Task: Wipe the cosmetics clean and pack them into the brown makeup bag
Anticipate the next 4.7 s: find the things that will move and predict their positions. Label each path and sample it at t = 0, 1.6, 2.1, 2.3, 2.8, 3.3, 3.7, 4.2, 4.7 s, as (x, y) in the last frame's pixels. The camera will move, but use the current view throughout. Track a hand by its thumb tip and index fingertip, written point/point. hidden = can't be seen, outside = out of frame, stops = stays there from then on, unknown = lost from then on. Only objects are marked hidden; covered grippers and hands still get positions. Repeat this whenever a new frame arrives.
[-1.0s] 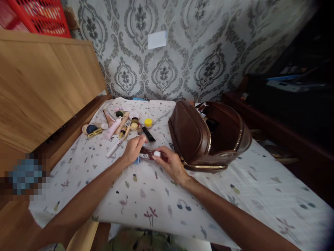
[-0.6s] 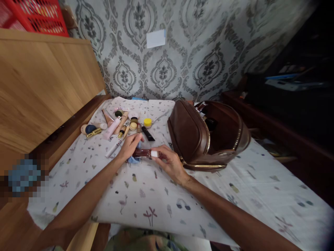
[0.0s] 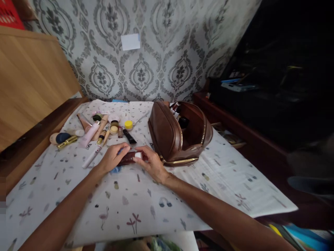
dark red bottle with white cap: (130, 157) (140, 152) (133, 156) (131, 157) (145, 156) (193, 137) (191, 131) stops
light blue cloth: (117, 166) hidden hidden hidden hidden hidden hidden (144, 162) (143, 163)
left hand: (129, 146)/(130, 153) (136, 169)/(149, 164) unknown
right hand: (132, 158)/(132, 151) (138, 156)/(136, 151) (137, 157)/(136, 150) (136, 158)/(135, 151) (146, 155)/(145, 150) (213, 134)/(207, 125) (192, 126)/(192, 123) (189, 129)/(190, 127) (188, 130)/(188, 128)

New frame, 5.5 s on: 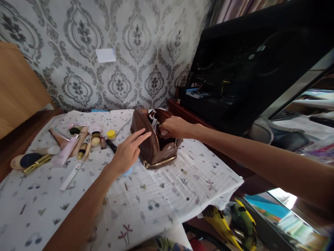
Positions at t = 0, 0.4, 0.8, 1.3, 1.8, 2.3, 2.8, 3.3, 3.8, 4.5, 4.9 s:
light blue cloth: (128, 172) (128, 172) (129, 170) (130, 171) (129, 171) (133, 161) (136, 152) (139, 144) hidden hidden (141, 145)
left hand: (135, 145)/(151, 133) (134, 146)/(151, 133) (135, 145)/(151, 133) (136, 146)/(151, 133) (135, 146)/(151, 133) (135, 146)/(152, 133) (137, 145)/(153, 133) (160, 127)/(157, 129) unknown
right hand: (165, 134)/(162, 133) (167, 133)/(164, 131) (168, 134)/(165, 130) (167, 134)/(164, 132) (166, 134)/(162, 130) (175, 153)/(175, 156) (179, 158)/(171, 154) (167, 134)/(164, 134) (171, 133)/(165, 133) (168, 134)/(164, 133) (167, 132)/(164, 131)

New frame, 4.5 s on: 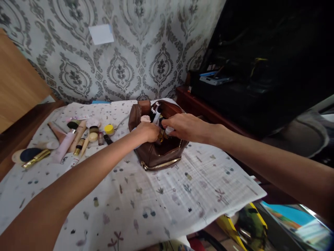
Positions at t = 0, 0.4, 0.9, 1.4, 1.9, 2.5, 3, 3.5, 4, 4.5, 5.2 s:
light blue cloth: hidden (139, 144) (118, 174) (115, 190) (106, 182) (98, 174) (93, 173) (87, 172) (87, 168) (99, 175) (101, 171)
black cosmetic tube: (108, 139) (108, 139) (108, 139) (108, 139) (108, 139) (107, 145) (105, 167) (95, 167) (96, 169) (100, 149) hidden
right hand: (171, 133)/(167, 131) (170, 131)/(166, 129) (175, 149)/(175, 155) (142, 126)/(142, 113) (129, 140)/(125, 123) (111, 151)/(107, 144) (100, 168)/(102, 166) (98, 168)/(102, 165) (97, 177)/(101, 172) (104, 168)/(104, 164) (98, 167)/(108, 162)

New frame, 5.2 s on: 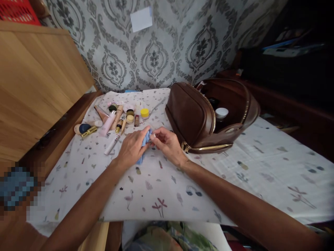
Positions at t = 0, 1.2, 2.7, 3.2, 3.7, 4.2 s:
light blue cloth: (144, 145) (126, 145) (128, 146) (127, 146) (126, 143) (138, 146)
black cosmetic tube: hidden (143, 133) (146, 134) (144, 134) (142, 131) (160, 115)
left hand: (148, 141)/(149, 128) (129, 128)/(127, 130) (136, 135)/(133, 135) (136, 132)/(131, 132) (132, 126)/(129, 124) (142, 125)/(135, 130)
right hand: (148, 137)/(152, 137) (155, 129)/(158, 133) (158, 125)/(163, 137) (158, 127)/(159, 131) (160, 125)/(161, 131) (188, 115)/(184, 117)

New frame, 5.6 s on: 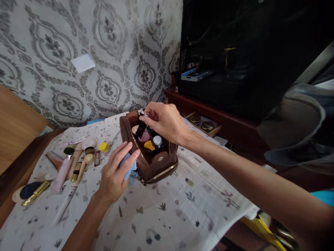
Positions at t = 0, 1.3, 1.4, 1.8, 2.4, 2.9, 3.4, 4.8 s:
black cosmetic tube: (141, 126) (150, 133) (150, 132) (150, 133) (149, 129) (157, 132) (156, 132) (144, 117)
right hand: (144, 116)/(146, 118) (150, 124)/(155, 124) (150, 125)/(155, 124) (151, 123)/(155, 123) (149, 121)/(153, 123) (158, 125)/(163, 127) (158, 125)/(162, 127) (151, 113)/(148, 112)

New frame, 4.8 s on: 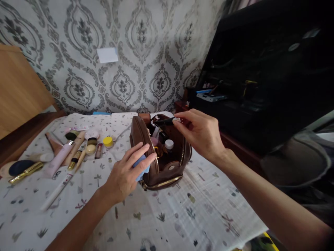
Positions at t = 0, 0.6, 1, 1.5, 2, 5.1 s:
light blue cloth: (141, 166) (142, 165) (141, 166) (141, 165) (141, 165) (94, 163)
black cosmetic tube: (165, 122) (168, 126) (171, 134) (172, 136) (173, 138) hidden
brown makeup bag: (161, 152) (160, 152) (159, 153) (157, 153) (156, 155) (165, 161)
left hand: (136, 165)/(156, 154) (137, 165)/(155, 155) (136, 164)/(155, 155) (136, 164)/(154, 155) (136, 164)/(154, 155) (94, 145)/(94, 135)
right hand: (176, 120)/(170, 119) (175, 127)/(171, 127) (174, 135)/(173, 135) (174, 137)/(173, 136) (173, 139)/(173, 138) (157, 223)/(128, 229)

